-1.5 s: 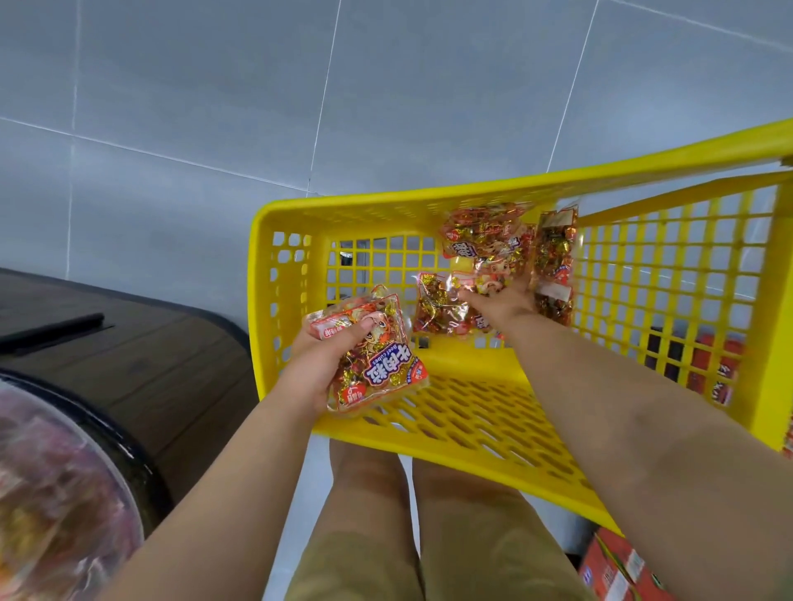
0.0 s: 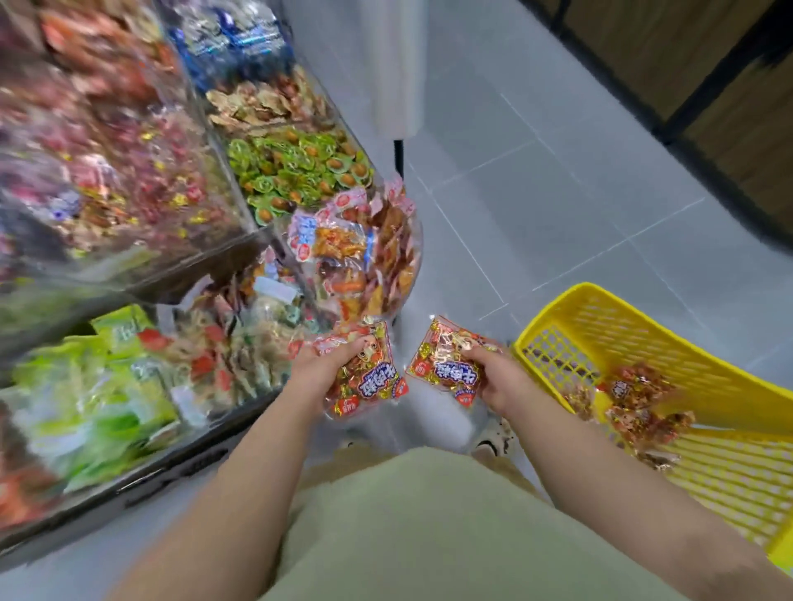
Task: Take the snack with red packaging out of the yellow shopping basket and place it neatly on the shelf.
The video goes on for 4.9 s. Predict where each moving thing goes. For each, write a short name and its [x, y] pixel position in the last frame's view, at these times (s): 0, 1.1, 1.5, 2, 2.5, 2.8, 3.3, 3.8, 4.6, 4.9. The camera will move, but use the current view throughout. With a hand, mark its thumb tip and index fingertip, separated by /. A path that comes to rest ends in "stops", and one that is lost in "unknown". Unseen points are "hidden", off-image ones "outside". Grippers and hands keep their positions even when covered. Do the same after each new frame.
red beef snack packet: hidden hidden hidden hidden hidden hidden hidden outside [23, 167] [32, 151]
red beef snack packet: [363, 369] [57, 253] [37, 212] [57, 206] [56, 203] [61, 199] [84, 184] [92, 88] [157, 113] [144, 108]
red beef snack packet: [451, 359] [153, 118] [106, 52] [117, 87] [135, 90] [119, 79] [112, 73] stops
left hand: [369, 345]/[347, 342] outside outside outside outside outside outside outside outside outside
right hand: [458, 356]/[460, 346] [134, 119]/[163, 92] [92, 46]/[100, 26] [95, 59]/[85, 59] [144, 71]/[99, 43] [113, 69]/[87, 6] [1, 116]/[90, 126] [28, 56]/[38, 50] [129, 68]/[109, 60] [104, 66]/[89, 45]

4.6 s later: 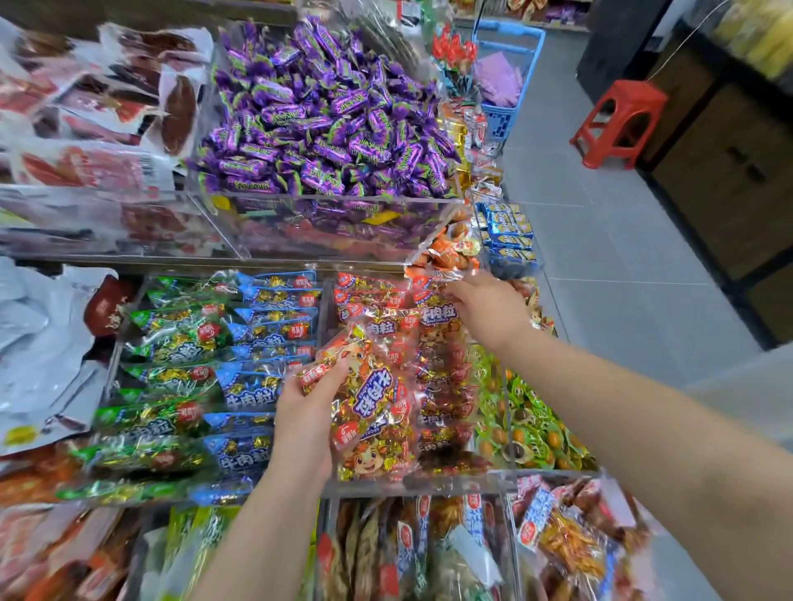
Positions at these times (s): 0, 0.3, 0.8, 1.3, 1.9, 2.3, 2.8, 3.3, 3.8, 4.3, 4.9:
red beef snack packet: [359, 387] [376, 376] [454, 326] [438, 326] [435, 337] [435, 337] [435, 337] [435, 337] [435, 337] hidden hidden
left hand: [346, 354]/[329, 360] [353, 351]/[349, 348] [407, 357]/[392, 344] [433, 366]/[414, 304] [430, 375]/[405, 298] [430, 370]/[402, 286] [419, 394]/[406, 290] [451, 475]/[456, 486] outside outside outside
right hand: [466, 302]/[448, 285] [455, 301]/[451, 279] [461, 347]/[468, 328] [463, 318]/[444, 296] [446, 329]/[429, 279] [428, 340]/[431, 271] [421, 349]/[429, 275] [498, 447]/[490, 438] outside outside outside

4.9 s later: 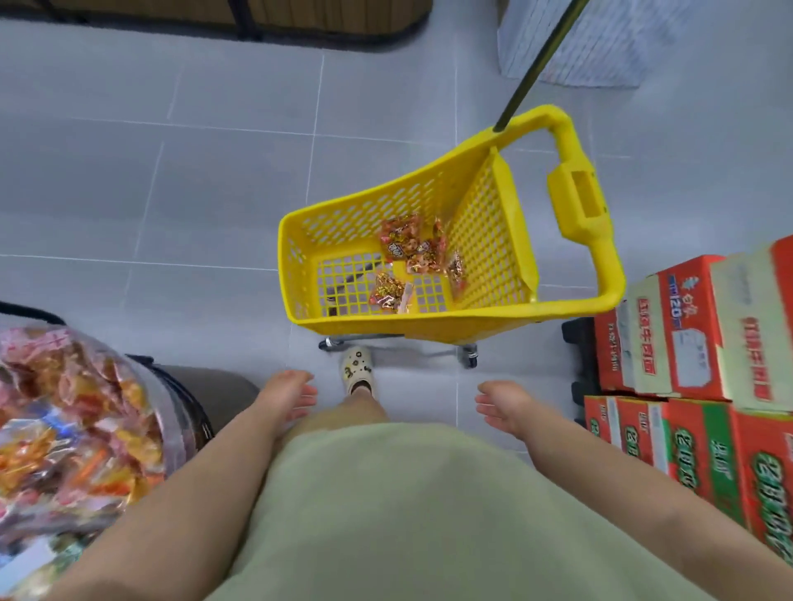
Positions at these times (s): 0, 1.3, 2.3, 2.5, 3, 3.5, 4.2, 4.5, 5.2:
red beef snack packet: [389, 292] [391, 298] [367, 274] [362, 276] [373, 277] [368, 277] [325, 285] [283, 278] hidden
red beef snack packet: [439, 242] [439, 242] [440, 235] [440, 242] [414, 266] [392, 278] [349, 289] [313, 277] [118, 426]
red beef snack packet: [455, 273] [455, 273] [455, 273] [455, 273] [455, 273] [455, 273] [445, 266] [389, 245] [102, 339]
left hand: [311, 377]/[312, 385] [287, 274]/[292, 287] [368, 260]/[364, 270] [364, 266]/[358, 270] [370, 257]/[373, 265] [389, 265]/[377, 266] [347, 275]/[338, 271] [311, 262]/[297, 263] [78, 430]/[51, 452]
right hand: [478, 390]/[477, 393] [387, 288]/[396, 304] [432, 236]/[450, 229] [438, 240]/[444, 241] [415, 259]/[419, 254] [416, 261]/[423, 263] [444, 273]/[448, 277] [406, 243]/[404, 253] [139, 319]/[126, 291]

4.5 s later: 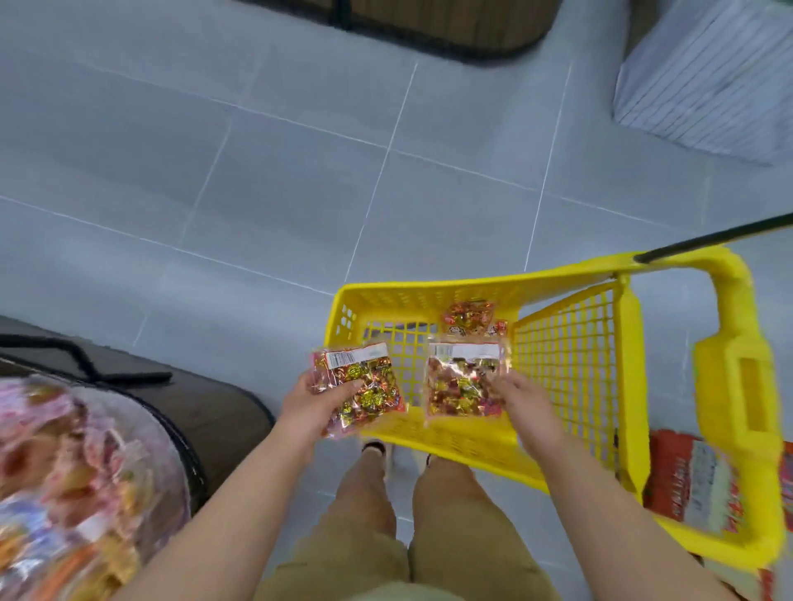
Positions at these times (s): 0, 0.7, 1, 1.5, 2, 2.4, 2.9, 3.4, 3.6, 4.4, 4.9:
red beef snack packet: [362, 384] outside outside hidden hidden hidden hidden hidden hidden outside hidden
red beef snack packet: [465, 377] outside outside hidden hidden hidden hidden hidden hidden hidden hidden
left hand: [366, 386]/[348, 371] outside outside outside unknown
right hand: [485, 375]/[480, 387] [126, 547]/[118, 500] outside outside outside outside outside outside outside outside outside

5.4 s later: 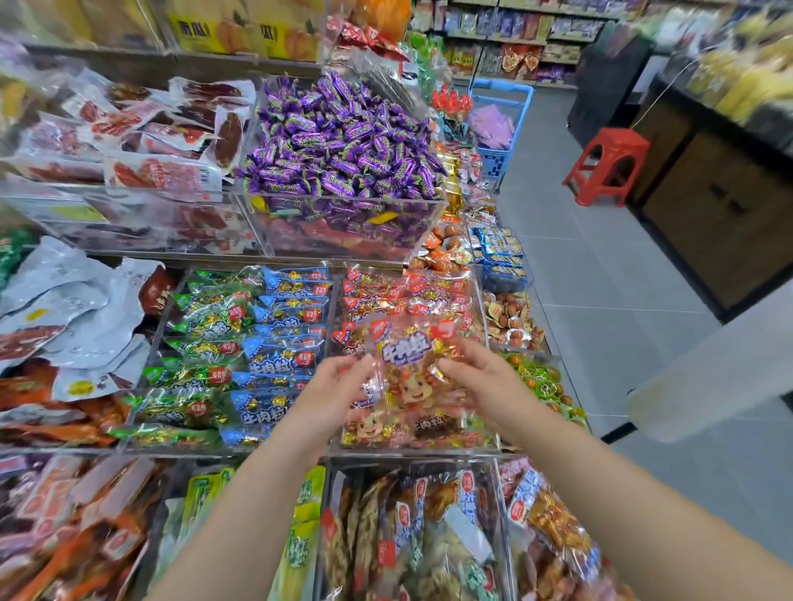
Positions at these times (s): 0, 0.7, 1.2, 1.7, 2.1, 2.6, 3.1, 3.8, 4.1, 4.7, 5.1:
red beef snack packet: [413, 361] [456, 360] [439, 352] [442, 354] [442, 354] [442, 354] [442, 354] [442, 354] [442, 354] hidden hidden
left hand: [371, 352]/[366, 363] [409, 400]/[406, 379] [398, 420]/[378, 352] [378, 421]/[372, 370] [372, 422]/[350, 376] [379, 422]/[375, 330] [382, 424]/[388, 339] [428, 392]/[419, 367] [506, 580]/[514, 599] outside outside
right hand: [432, 367]/[433, 340] [463, 372]/[462, 328] [458, 351]/[444, 335] [427, 320]/[424, 288] [365, 369]/[358, 346] [376, 363]/[381, 357] [388, 364]/[391, 377] [498, 429]/[488, 426] outside outside outside

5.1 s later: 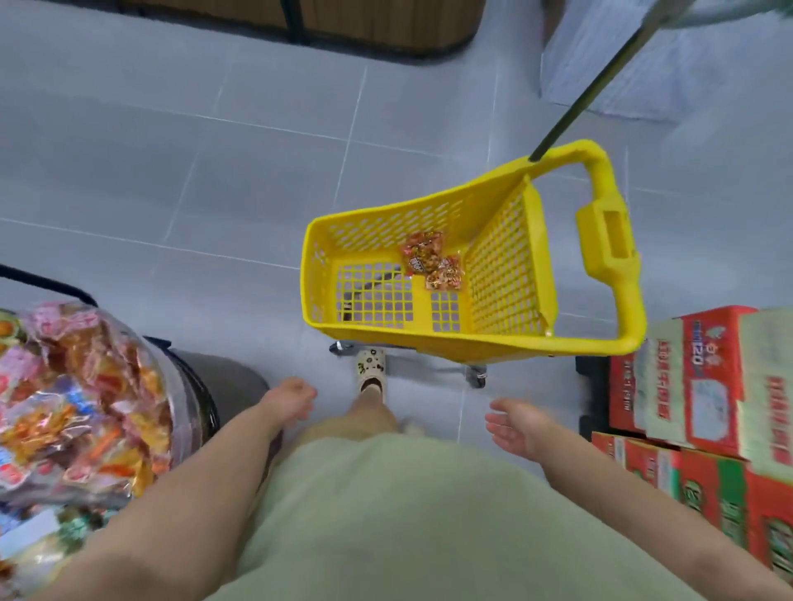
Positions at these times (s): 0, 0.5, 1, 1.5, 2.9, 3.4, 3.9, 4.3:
red beef snack packet: [444, 273] [444, 273] [439, 275] [432, 276] [353, 304] [359, 301] [356, 305] [347, 317]
red beef snack packet: [421, 253] [421, 253] [421, 253] [421, 253] [412, 264] [378, 272] [373, 294] [364, 302]
red beef snack packet: hidden hidden hidden hidden [430, 244] [430, 244] [439, 264] [421, 273]
left hand: [311, 393]/[313, 398] [301, 276]/[291, 276] [309, 262]/[310, 276] [310, 260]/[311, 273] [355, 286]/[351, 285] [375, 264]/[378, 271] [368, 282]/[361, 279] [360, 287]/[351, 289]
right hand: [490, 406]/[484, 412] [446, 275]/[445, 279] [424, 257]/[434, 253] [419, 254]/[434, 256] [418, 264]/[422, 266] [374, 303]/[374, 294] [437, 272]/[460, 276] [428, 284]/[435, 293]

